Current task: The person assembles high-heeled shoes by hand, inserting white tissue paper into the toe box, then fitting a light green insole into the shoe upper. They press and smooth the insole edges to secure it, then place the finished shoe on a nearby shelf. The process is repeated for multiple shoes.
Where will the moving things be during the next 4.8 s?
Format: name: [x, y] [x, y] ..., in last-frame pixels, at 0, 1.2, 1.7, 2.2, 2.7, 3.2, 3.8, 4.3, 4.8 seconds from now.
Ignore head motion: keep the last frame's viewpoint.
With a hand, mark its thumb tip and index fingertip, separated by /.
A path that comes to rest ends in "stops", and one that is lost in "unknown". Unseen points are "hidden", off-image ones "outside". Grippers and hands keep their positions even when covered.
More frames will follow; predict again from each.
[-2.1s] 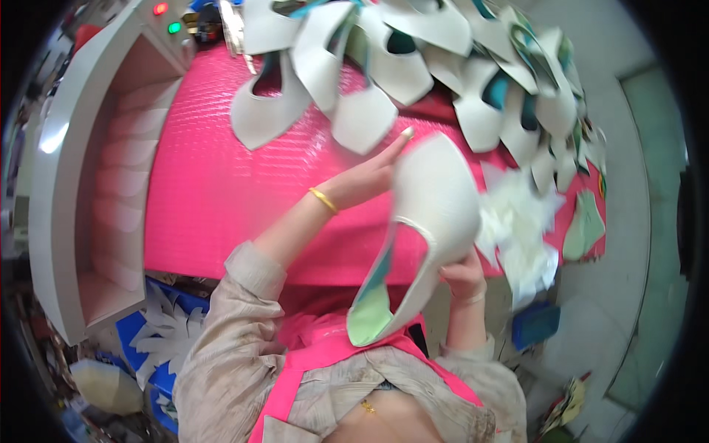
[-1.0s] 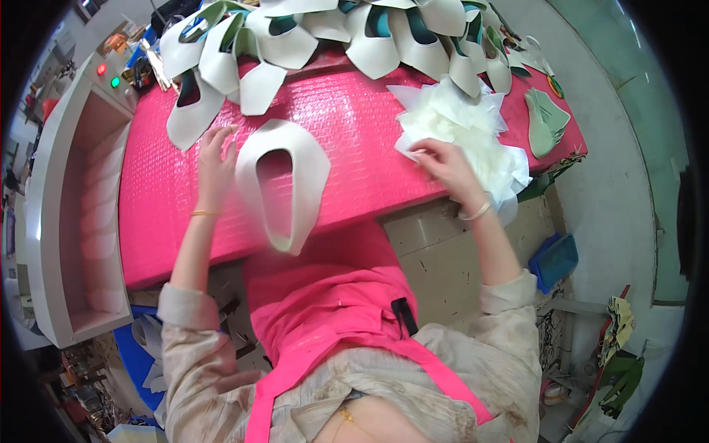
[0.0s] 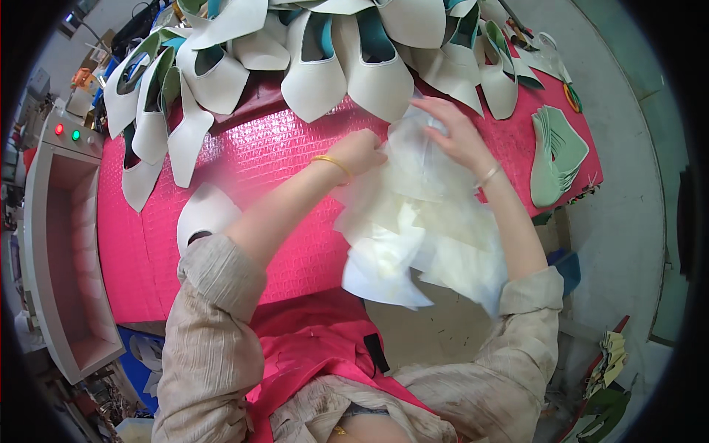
white shoe upper with green and teal lining: [206, 215] [206, 215] [206, 215] [206, 215] [206, 215] [229, 290] [220, 308] [224, 304] [229, 304]
thin white triangular toe sheet: hidden [416, 131] [595, 146] [411, 244] [283, 266] [214, 243] [204, 280] [210, 274] [212, 271]
left hand: [382, 161]/[370, 157] [386, 184]/[384, 151] [394, 180]/[400, 159] [403, 213]/[391, 217] [204, 267]/[207, 254] [206, 263]/[198, 245] [198, 285]/[204, 282] [200, 276]/[203, 285] [217, 277]/[210, 253]
right hand: [427, 122]/[425, 104] [403, 139]/[401, 137] [597, 110]/[597, 104] [446, 196]/[456, 161] [351, 235]/[346, 217] [245, 221]/[241, 226] [220, 254]/[227, 256] [226, 250]/[238, 249] [243, 253]/[254, 245]

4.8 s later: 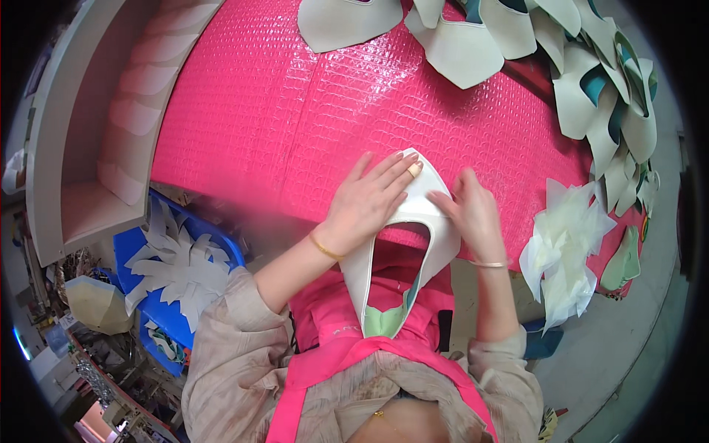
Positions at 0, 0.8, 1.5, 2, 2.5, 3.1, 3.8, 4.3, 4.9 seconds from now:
white shoe upper with green and teal lining: [401, 235] [401, 225] [366, 175] [380, 142] [368, 141] stops
thin white triangular toe sheet: [417, 190] [403, 187] [367, 108] [357, 89] [348, 92] stops
long white reinforcement strip: hidden [121, 181] [121, 181] [121, 181] [121, 181] [121, 181] [119, 182] [116, 178] [104, 186]
left hand: [404, 197]/[420, 167] [335, 241]/[364, 222] [271, 224]/[277, 203] [208, 34]/[207, 26] outside [202, 120]/[200, 105] [143, 190]/[144, 191] [143, 179]/[141, 181] [125, 180]/[120, 174]
right hand: [443, 187]/[460, 188] [415, 222]/[416, 181] [438, 136]/[411, 98] [444, 127]/[436, 91] [446, 146]/[441, 114] [443, 132]/[440, 101] [488, 160]/[493, 125] [483, 182]/[484, 148] [474, 174]/[465, 141]

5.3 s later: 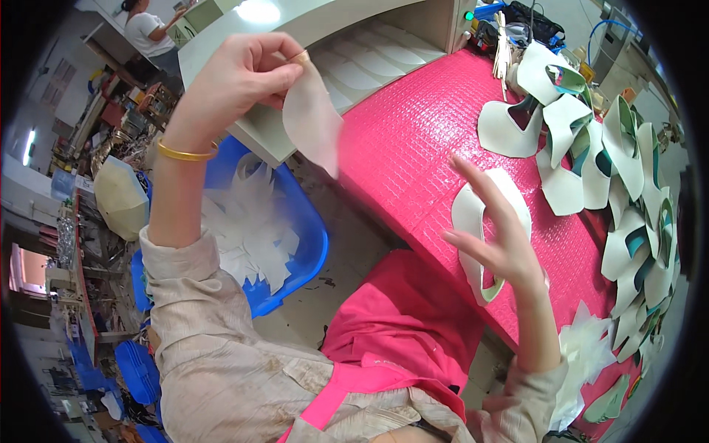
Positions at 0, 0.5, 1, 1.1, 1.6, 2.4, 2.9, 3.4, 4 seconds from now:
white shoe upper with green and teal lining: [487, 219] [487, 219] [529, 222] [534, 213] [530, 201] [525, 216] [521, 216] [531, 220] [523, 238]
long white reinforcement strip: [314, 120] [559, 249] [587, 305] [591, 287] [578, 250] [585, 223] [586, 216] [532, 280] [520, 281]
left hand: [307, 66]/[309, 67] [581, 142]/[568, 153] [536, 288]/[527, 279] [551, 265]/[546, 261] [546, 218]/[558, 228] [600, 168]/[584, 195] [622, 175]/[610, 192] [501, 280]/[516, 271] [491, 294]/[492, 289]
right hand: [453, 232]/[466, 165] [548, 307]/[560, 259] [570, 319]/[594, 295] [571, 300]/[601, 273] [564, 266]/[597, 236] [557, 258]/[606, 244] [534, 233]/[538, 228] [555, 304]/[562, 301] [536, 253]/[540, 248]

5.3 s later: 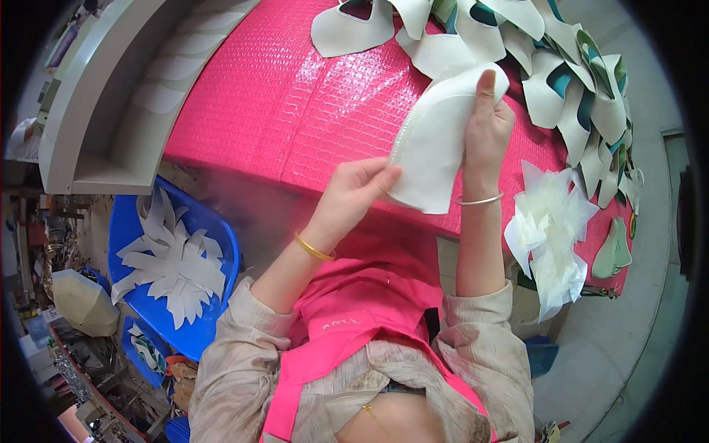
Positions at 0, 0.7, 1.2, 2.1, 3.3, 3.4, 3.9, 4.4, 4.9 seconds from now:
white shoe upper with green and teal lining: [441, 133] [392, 93] [399, 78] [418, 112] [356, 141] [373, 144] [442, 146] [426, 100] [412, 110]
long white reinforcement strip: [434, 150] [394, 112] [412, 112] [421, 129] hidden hidden hidden hidden hidden
left hand: [403, 172]/[410, 165] [349, 86]/[370, 95] [408, 165]/[401, 149] [405, 173]/[416, 164] [273, 116]/[328, 118] [252, 102]/[331, 66] [391, 47]/[441, 64] [406, 155]/[430, 142] [384, 151]/[422, 133]
right hand: [489, 73]/[461, 103] [405, 142]/[388, 144] [453, 130]/[423, 135] [459, 118]/[420, 116] [368, 73]/[375, 85] [406, 108]/[397, 123] [500, 85]/[489, 81] [492, 69]/[484, 84] [450, 45]/[454, 71]

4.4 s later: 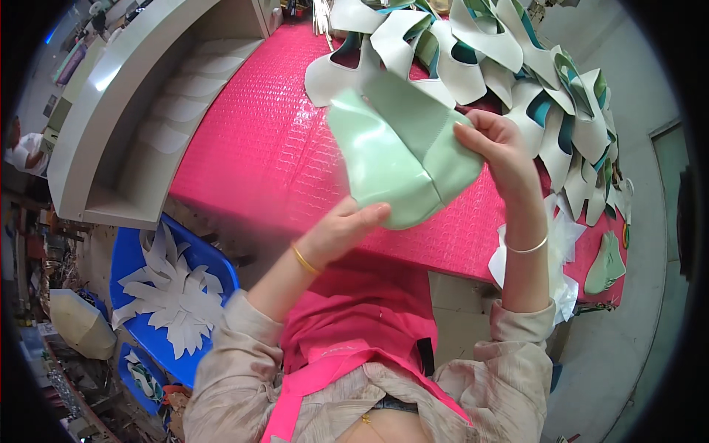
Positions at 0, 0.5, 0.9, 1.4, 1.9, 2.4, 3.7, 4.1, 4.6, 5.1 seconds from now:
white shoe upper with green and teal lining: [404, 155] [392, 165] [400, 176] [379, 201] [390, 195] [386, 151] [374, 182] [374, 183] [369, 189] [376, 184]
left hand: [387, 206]/[410, 191] [368, 203]/[402, 184] [361, 213]/[395, 204] [348, 262]/[306, 220] [390, 226]/[394, 214] [400, 179]/[398, 171] [385, 213]/[371, 207] [379, 206]/[377, 191] [394, 240]/[400, 220] [416, 238]/[419, 215]
right hand: [463, 121]/[457, 134] [425, 102]/[429, 126] [417, 115]/[427, 136] [438, 214]/[422, 197] [442, 217]/[434, 209] [447, 173]/[440, 163] [404, 213]/[409, 199] [405, 212]/[407, 198] [410, 208]/[407, 197] [428, 202]/[420, 192]

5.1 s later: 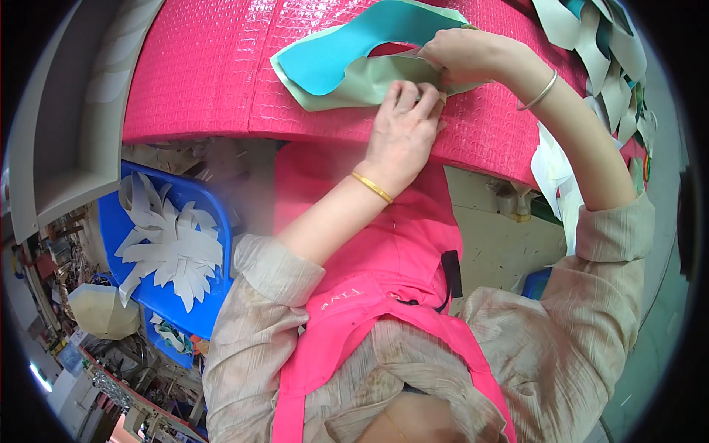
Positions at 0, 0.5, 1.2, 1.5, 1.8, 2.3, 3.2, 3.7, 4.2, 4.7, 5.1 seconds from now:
white shoe upper with green and teal lining: [374, 58] [388, 47] [466, 29] [480, 32] [483, 24] [456, 36] [487, 178] outside [423, 26] [405, 25] [433, 23]
left hand: [438, 125]/[441, 95] [459, 119]/[464, 90] [448, 111]/[444, 110] [451, 108]/[449, 105] [447, 90]/[448, 86] [398, 45]/[404, 28] [384, 172]/[359, 75] [399, 117]/[410, 102] [395, 105]/[401, 81] [409, 103]/[414, 77] [419, 102]/[421, 82]
right hand: [450, 79]/[436, 67] [463, 75]/[459, 64] [506, 83]/[488, 72] [516, 65]/[494, 41] [510, 82]/[497, 63] outside [539, 183]/[518, 175] [520, 78]/[511, 75] [421, 65]/[414, 52] [417, 60]/[414, 49] [438, 65]/[431, 47]

